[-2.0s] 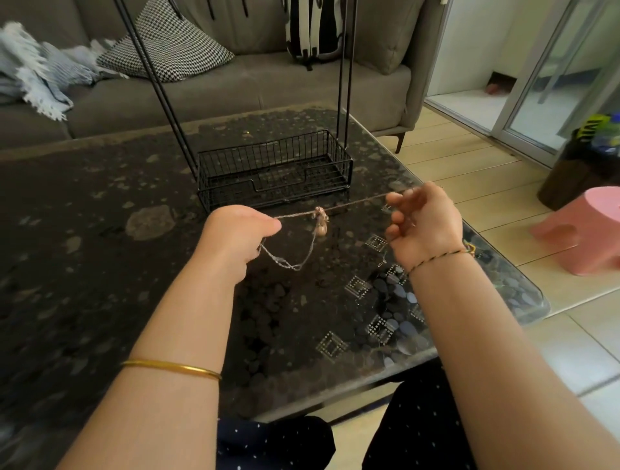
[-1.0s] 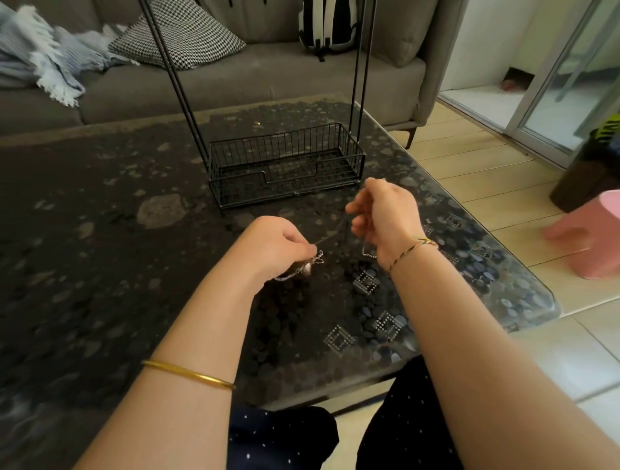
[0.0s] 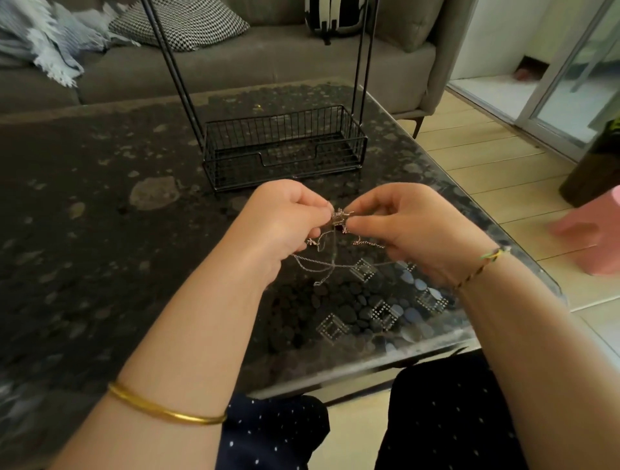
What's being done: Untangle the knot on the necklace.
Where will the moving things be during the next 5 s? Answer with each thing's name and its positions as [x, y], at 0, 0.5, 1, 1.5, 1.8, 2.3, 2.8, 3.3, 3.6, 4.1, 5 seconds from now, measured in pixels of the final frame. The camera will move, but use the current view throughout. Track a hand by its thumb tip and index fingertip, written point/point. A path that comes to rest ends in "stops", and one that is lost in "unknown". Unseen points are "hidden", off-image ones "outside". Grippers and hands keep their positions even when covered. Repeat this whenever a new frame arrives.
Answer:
left hand: [327, 208]/[336, 206] [316, 201]/[326, 199] [327, 194]/[332, 194] [321, 197]/[331, 198] [316, 200]/[325, 203] [322, 202]/[338, 207] [327, 200]/[333, 203] [320, 196]/[327, 199] [315, 196]/[322, 197] [339, 206]/[342, 205] [316, 199]/[324, 204]
right hand: [342, 220]/[342, 220] [348, 225]/[352, 227] [339, 200]/[333, 209] [331, 221]/[339, 216] [344, 216]/[351, 207] [352, 199]/[356, 213] [358, 192]/[359, 209] [333, 208]/[335, 214] [348, 202]/[344, 212] [345, 196]/[342, 207] [339, 202]/[338, 208]

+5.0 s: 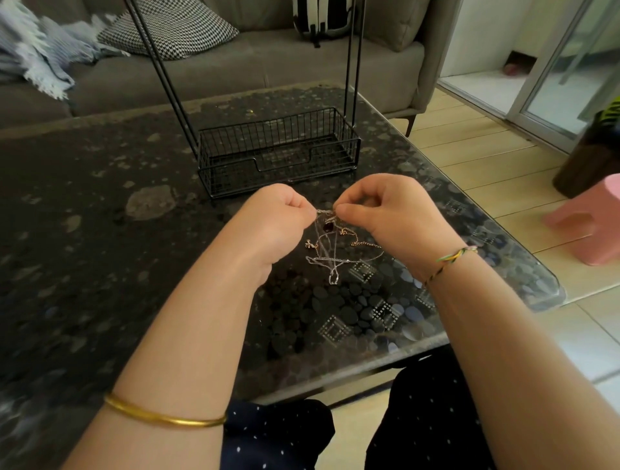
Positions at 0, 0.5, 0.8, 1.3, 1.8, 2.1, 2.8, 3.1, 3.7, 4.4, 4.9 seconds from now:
tangled thin chain necklace with pendant: [330, 237] [331, 237] [332, 238] [335, 237] [323, 238] [319, 230] [325, 236] [325, 240] [328, 249] [327, 239] [330, 222]
left hand: [311, 203]/[319, 207] [316, 209]/[320, 208] [312, 203]/[325, 207] [326, 213]/[338, 209] [304, 190]/[312, 192] [296, 186]/[305, 178] [307, 192]/[315, 191] [314, 196]/[320, 197] [315, 206]/[322, 208] [300, 201]/[306, 201] [254, 196]/[264, 185]
right hand: [333, 205]/[333, 210] [342, 204]/[341, 210] [327, 205]/[321, 213] [331, 206]/[331, 207] [327, 218]/[323, 217] [332, 196]/[333, 208] [324, 192]/[321, 201] [323, 202]/[321, 206] [317, 221]/[312, 219] [324, 214]/[321, 216] [365, 195]/[362, 186]

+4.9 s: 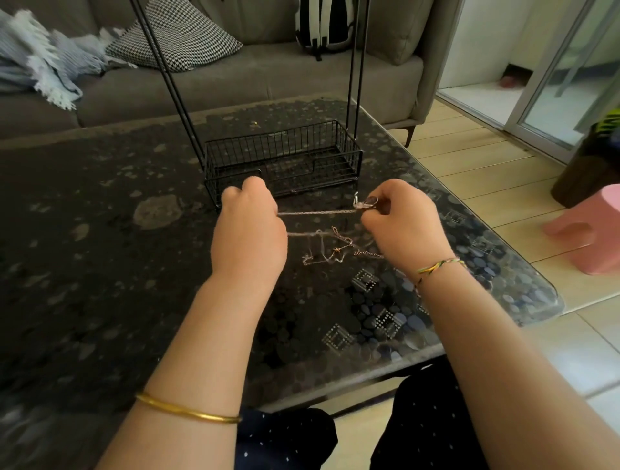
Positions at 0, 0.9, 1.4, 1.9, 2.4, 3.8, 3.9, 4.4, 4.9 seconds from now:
tangled thin chain necklace with pendant: [334, 233] [337, 225] [334, 225] [346, 227] [341, 235] [304, 238] [302, 241] [304, 238] [309, 231]
left hand: [260, 207]/[270, 197] [269, 195]/[285, 215] [272, 186]/[300, 229] [298, 207]/[323, 256] [332, 242]/[319, 227] [287, 161]/[302, 183] [285, 163]/[298, 185] [281, 167]/[295, 184] [263, 174]/[286, 187]
right hand: [368, 206]/[365, 197] [382, 185]/[369, 197] [369, 179]/[367, 195] [378, 177]/[384, 200] [339, 177]/[346, 204] [359, 228]/[378, 241] [371, 208]/[385, 234] [348, 206]/[356, 219] [358, 213]/[360, 225]

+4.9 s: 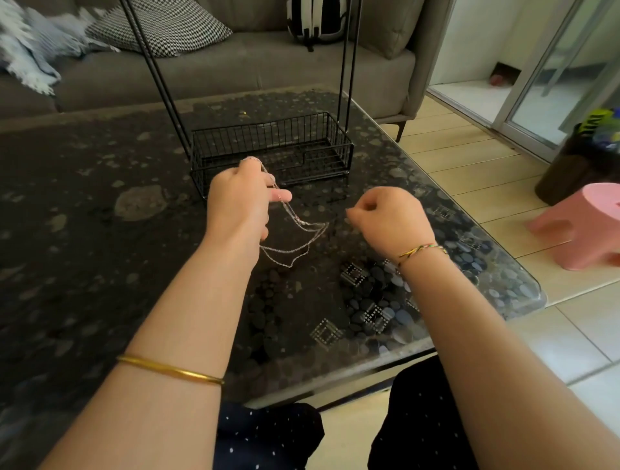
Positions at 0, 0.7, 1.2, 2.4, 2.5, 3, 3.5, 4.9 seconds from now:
tangled thin chain necklace with pendant: [298, 225] [298, 239] [300, 243] [305, 246] [306, 243] [306, 251] [297, 255] [311, 229]
left hand: [251, 165]/[275, 179] [272, 165]/[296, 178] [276, 166]/[305, 187] [269, 179]/[275, 220] [269, 182]/[273, 225] [268, 196]/[265, 241] [310, 193]/[311, 234] [290, 203]/[303, 199]
right hand: [348, 207]/[351, 219] [332, 229]/[340, 243] [297, 217]/[299, 218] [379, 158]/[374, 192] [386, 153]/[362, 185] [363, 153]/[375, 166] [367, 205]/[331, 194] [366, 186]/[360, 182]

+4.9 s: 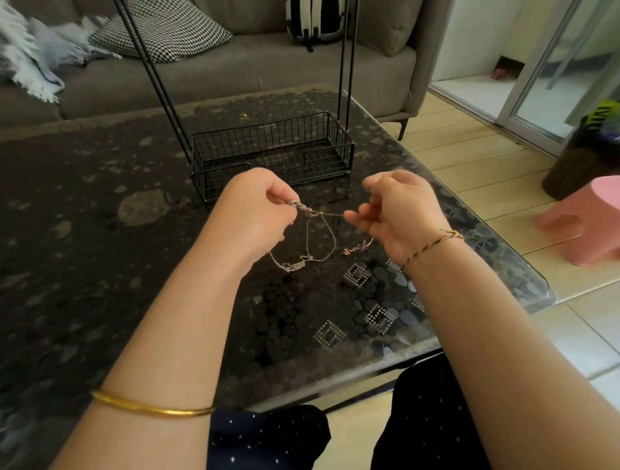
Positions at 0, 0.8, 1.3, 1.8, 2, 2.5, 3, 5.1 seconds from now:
tangled thin chain necklace with pendant: [312, 231] [311, 232] [312, 234] [313, 234] [312, 235] [313, 234] [316, 234] [309, 247]
left hand: [290, 205]/[303, 200] [294, 202]/[313, 187] [299, 201]/[313, 201] [301, 203]/[312, 193] [302, 209]/[313, 196] [303, 201]/[309, 193] [302, 204]/[314, 193] [274, 217]/[265, 214]
right hand: [367, 186]/[360, 182] [317, 216]/[316, 218] [323, 203]/[317, 216] [318, 203]/[320, 208] [326, 195]/[324, 202] [313, 206]/[315, 211] [327, 187]/[323, 197] [354, 129]/[338, 147]

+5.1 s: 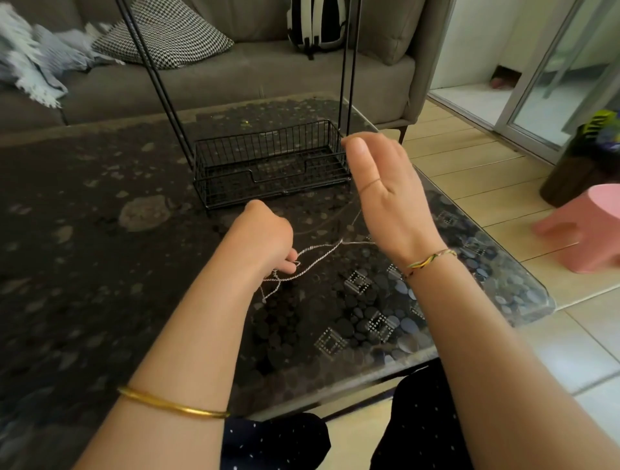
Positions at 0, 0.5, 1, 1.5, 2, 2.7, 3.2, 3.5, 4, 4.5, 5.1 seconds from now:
tangled thin chain necklace with pendant: [310, 254] [294, 266] [303, 249] [307, 248] [310, 243] [314, 243] [316, 239] [314, 239] [327, 237] [327, 243] [314, 240]
left hand: [276, 224]/[266, 220] [260, 242]/[245, 223] [304, 218]/[314, 224] [306, 223]/[316, 214] [309, 226]/[311, 206] [310, 234]/[317, 210] [309, 226]/[310, 212] [292, 206]/[302, 194] [299, 225]/[310, 209] [317, 215]/[323, 213] [286, 186]/[305, 202]
right hand: [356, 138]/[340, 155] [331, 166]/[343, 161] [364, 227]/[360, 224] [316, 221]/[313, 226] [313, 229]/[316, 222] [328, 206]/[328, 210] [338, 198]/[338, 201] [319, 207]/[321, 208] [338, 191]/[337, 197] [337, 196]/[322, 178] [325, 216]/[313, 213]

